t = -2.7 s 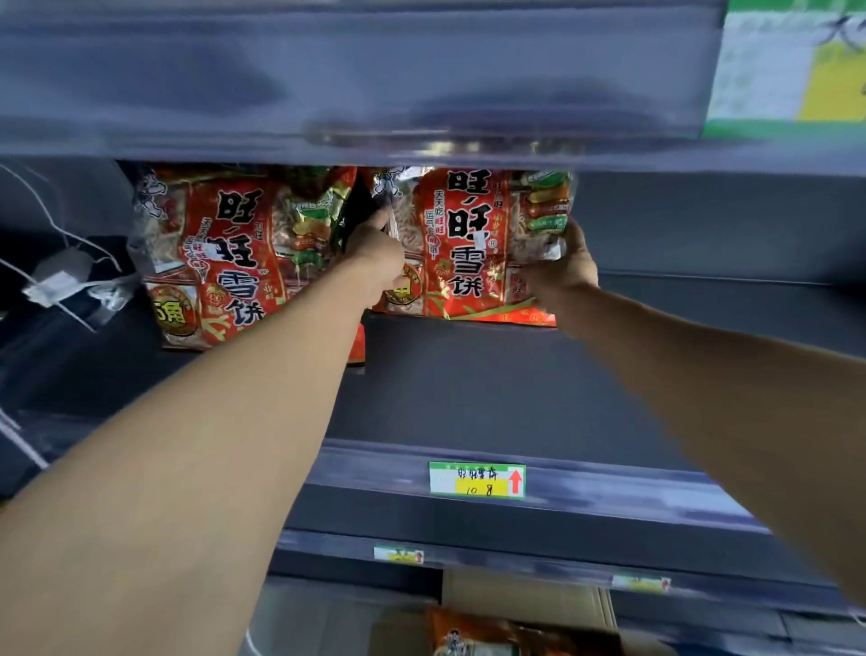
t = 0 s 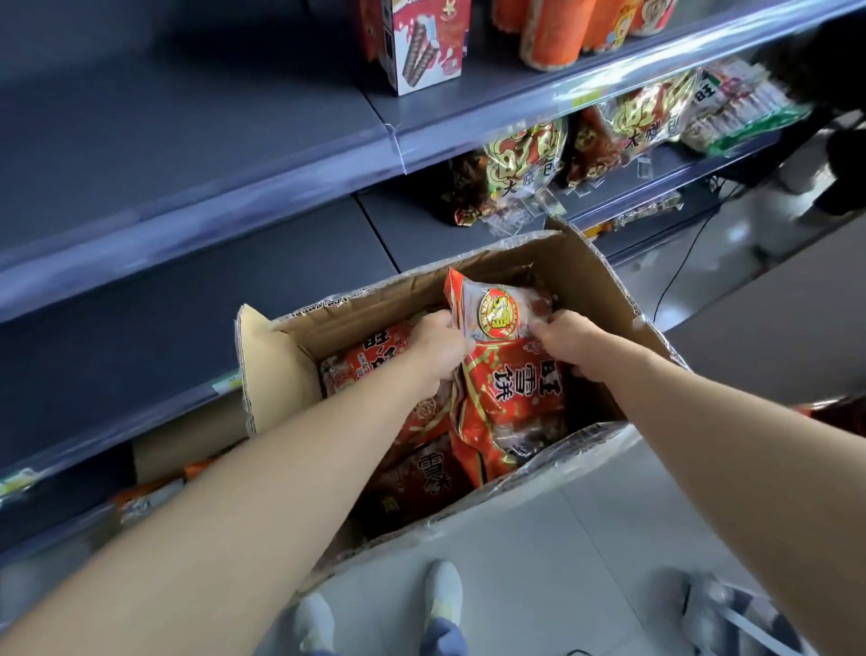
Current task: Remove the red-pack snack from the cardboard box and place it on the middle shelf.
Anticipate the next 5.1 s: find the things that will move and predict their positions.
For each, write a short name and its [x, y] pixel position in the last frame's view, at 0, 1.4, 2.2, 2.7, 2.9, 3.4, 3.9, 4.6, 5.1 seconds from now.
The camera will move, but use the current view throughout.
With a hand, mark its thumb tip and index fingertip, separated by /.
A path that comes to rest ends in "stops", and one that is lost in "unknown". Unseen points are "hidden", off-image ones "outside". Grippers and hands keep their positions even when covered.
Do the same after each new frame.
red rice cracker pack: [507, 379] outside outside outside outside stops
red rice cracker pack: [379, 363] [379, 363] [379, 363] [379, 363] [379, 363] [379, 363] [398, 392] [407, 389] [437, 366]
left hand: [470, 347]/[476, 331] outside outside outside outside [245, 325]/[247, 316] [378, 393]/[357, 390] [399, 384]/[378, 396] [398, 371]/[377, 362]
right hand: [532, 323]/[541, 330] outside outside outside outside [299, 291]/[279, 298] [445, 371]/[454, 362] [430, 366]/[447, 363] [479, 342]/[488, 352]

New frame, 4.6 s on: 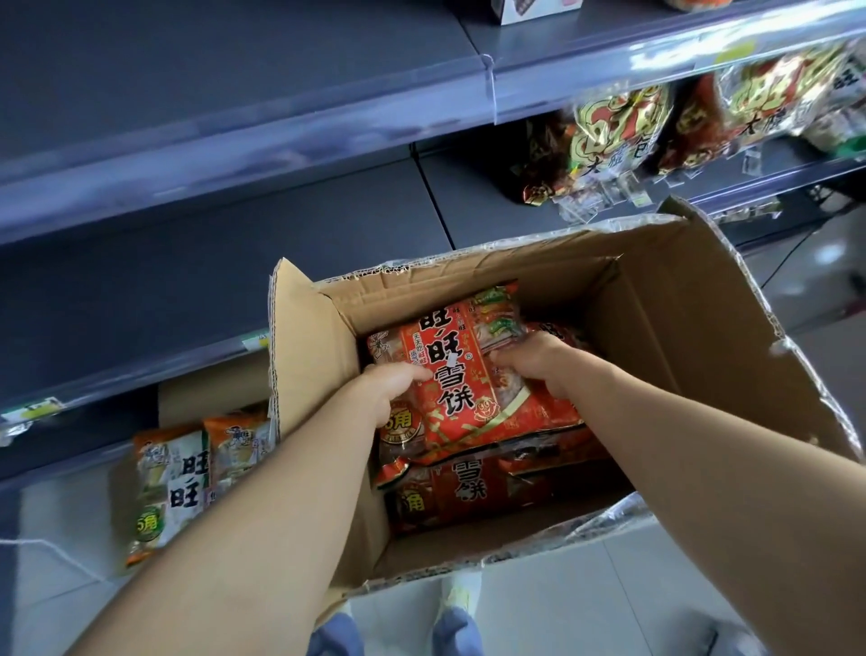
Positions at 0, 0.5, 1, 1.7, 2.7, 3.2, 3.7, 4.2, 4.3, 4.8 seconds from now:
red rice cracker pack: [453, 379] [502, 361] [405, 227] outside outside outside stops
red rice cracker pack: hidden hidden [540, 367] [540, 367] [540, 367] [540, 367] [540, 367] [542, 396] [540, 396] [538, 389]
left hand: [447, 373]/[419, 381] [459, 361]/[432, 346] [278, 235]/[239, 220] outside outside outside [452, 298]/[461, 290] [524, 377]/[496, 371] [546, 369]/[494, 363] [501, 363]/[491, 355]
right hand: [487, 358]/[503, 357] [565, 341]/[570, 354] [490, 175]/[508, 183] outside outside outside [518, 274]/[510, 270] [601, 376]/[600, 382] [602, 380]/[599, 387] [590, 366]/[595, 372]

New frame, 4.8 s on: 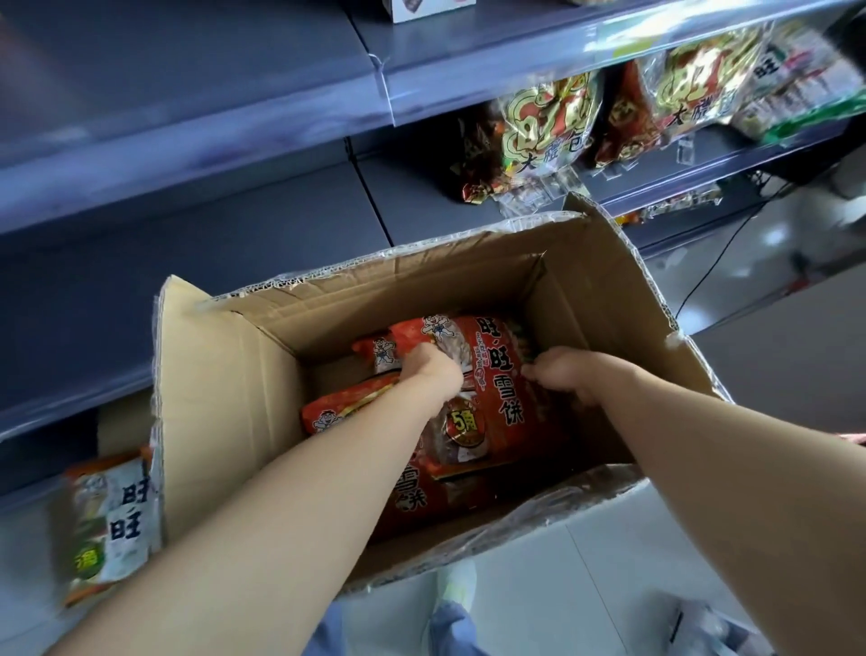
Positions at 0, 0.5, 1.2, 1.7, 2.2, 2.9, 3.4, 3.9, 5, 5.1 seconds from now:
red rice cracker pack: [484, 390] [431, 330] outside outside outside outside stops
red rice cracker pack: [403, 476] [403, 476] [403, 476] [403, 476] [403, 476] [403, 476] [403, 476] [391, 449] [423, 345] [409, 290]
left hand: [428, 369]/[422, 360] [320, 304]/[309, 300] outside outside outside outside [303, 275]/[319, 271] [352, 430]/[342, 429] [310, 272]/[316, 270] [254, 207]/[270, 202]
right hand: [518, 366]/[527, 371] [445, 320]/[500, 317] outside outside outside outside [402, 254]/[409, 262] [433, 405]/[443, 403] [513, 310]/[519, 302] [512, 245]/[531, 235]

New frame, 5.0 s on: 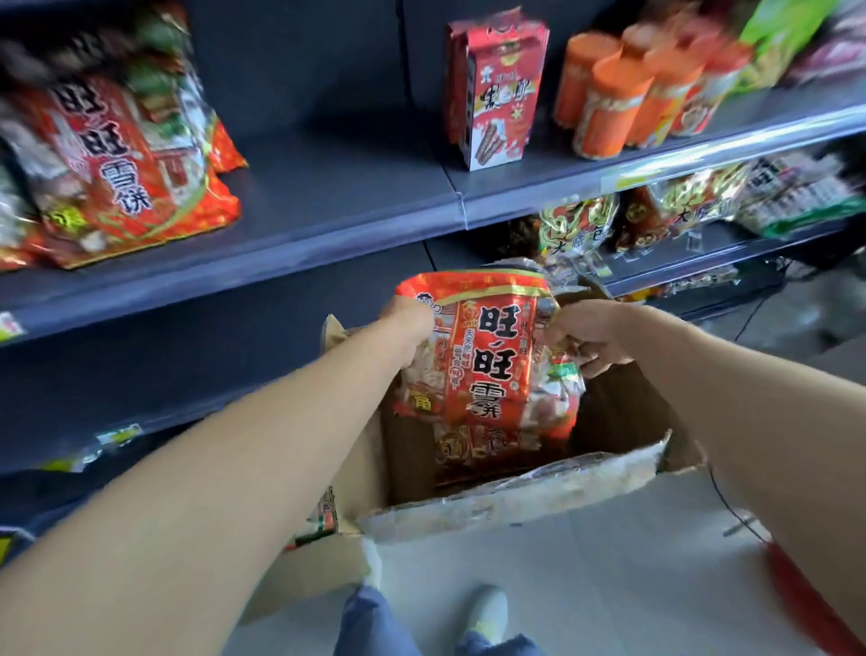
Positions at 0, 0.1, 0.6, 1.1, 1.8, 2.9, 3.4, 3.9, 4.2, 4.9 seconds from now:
red rice cracker pack: [487, 352] [485, 318] [362, 192] [291, 106] [282, 89] [291, 85] [302, 104] stops
red rice cracker pack: [487, 444] [487, 444] [487, 444] [487, 444] [487, 444] [487, 444] [487, 444] [488, 424] [491, 430] [491, 401]
left hand: [421, 314]/[419, 314] [405, 278]/[404, 275] [253, 179]/[256, 166] [226, 138]/[208, 92] [241, 114]/[232, 89] [261, 131]/[266, 111] [428, 301]/[435, 299] [445, 399]/[440, 399] [458, 408]/[443, 411] [465, 377]/[447, 377]
right hand: [538, 342]/[542, 338] [536, 303]/[548, 299] [409, 179]/[435, 163] [338, 104]/[375, 57] [308, 87]/[343, 39] [346, 113]/[338, 97] [457, 285]/[450, 298] [505, 400]/[513, 398] [499, 400]/[510, 404] [503, 387]/[516, 393]

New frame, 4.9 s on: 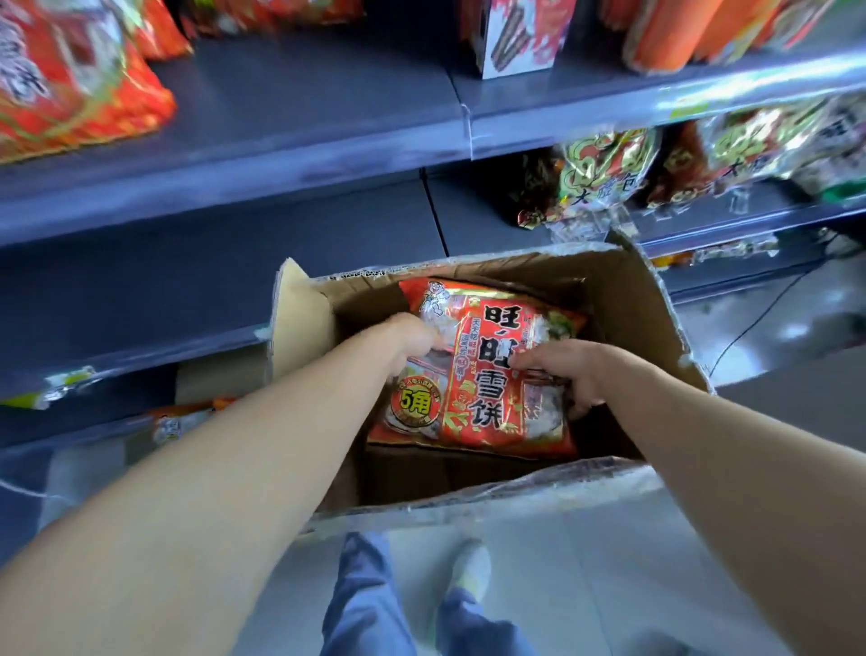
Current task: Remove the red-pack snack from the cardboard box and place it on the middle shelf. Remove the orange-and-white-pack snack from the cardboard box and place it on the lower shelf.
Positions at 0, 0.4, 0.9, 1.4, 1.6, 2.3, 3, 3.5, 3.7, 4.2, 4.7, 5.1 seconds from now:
red rice cracker pack: [484, 372] [481, 320] [313, 6] outside outside outside outside hidden hidden hidden hidden hidden
orange-and-white snack pack: [286, 441] [286, 441] [286, 441] [286, 441] [286, 441] [286, 441] [286, 441] [297, 438] [310, 431] [294, 410] [199, 296] [210, 247]
left hand: [454, 348]/[433, 344] [394, 281]/[383, 284] outside outside outside [82, 90]/[92, 64] outside/[13, 384] [193, 438]/[179, 443] [246, 432]/[237, 425] [236, 427]/[245, 404] [117, 306]/[121, 284] [145, 251]/[139, 243]
right hand: [499, 363]/[514, 370] [489, 281]/[530, 261] outside outside outside [208, 82]/[199, 64] [107, 361]/[110, 356] [269, 419]/[283, 412] [293, 429]/[290, 431] [281, 409]/[284, 427] [193, 327]/[206, 315] [223, 249]/[245, 238]

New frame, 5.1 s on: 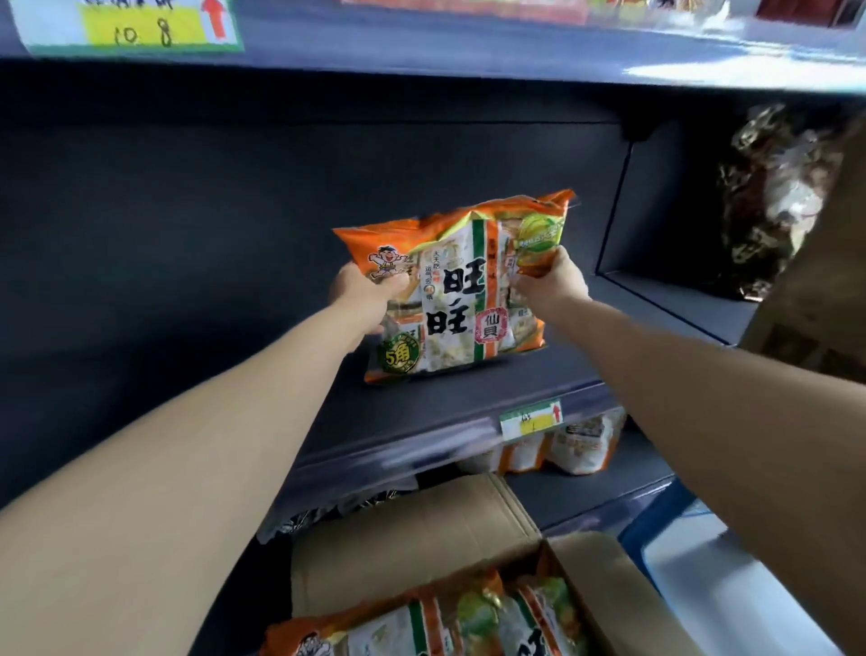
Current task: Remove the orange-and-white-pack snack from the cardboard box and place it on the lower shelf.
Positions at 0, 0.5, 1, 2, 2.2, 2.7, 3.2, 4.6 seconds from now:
orange-and-white snack pack: [457, 291] [455, 258] [456, 256] [443, 284] [443, 284] [443, 284] hidden hidden
orange-and-white snack pack: [392, 633] [392, 633] [392, 633] outside outside [471, 438] [464, 264] [449, 324]
left hand: [403, 272]/[377, 274] [410, 251]/[400, 243] [416, 300]/[420, 280] outside outside [413, 386]/[364, 330] [418, 270]/[382, 216] outside
right hand: [510, 269]/[531, 261] [495, 243]/[510, 237] [500, 284]/[485, 273] outside/[480, 642] [445, 650]/[480, 611] [494, 387]/[518, 384] [500, 245]/[535, 219] [477, 647]/[472, 621]

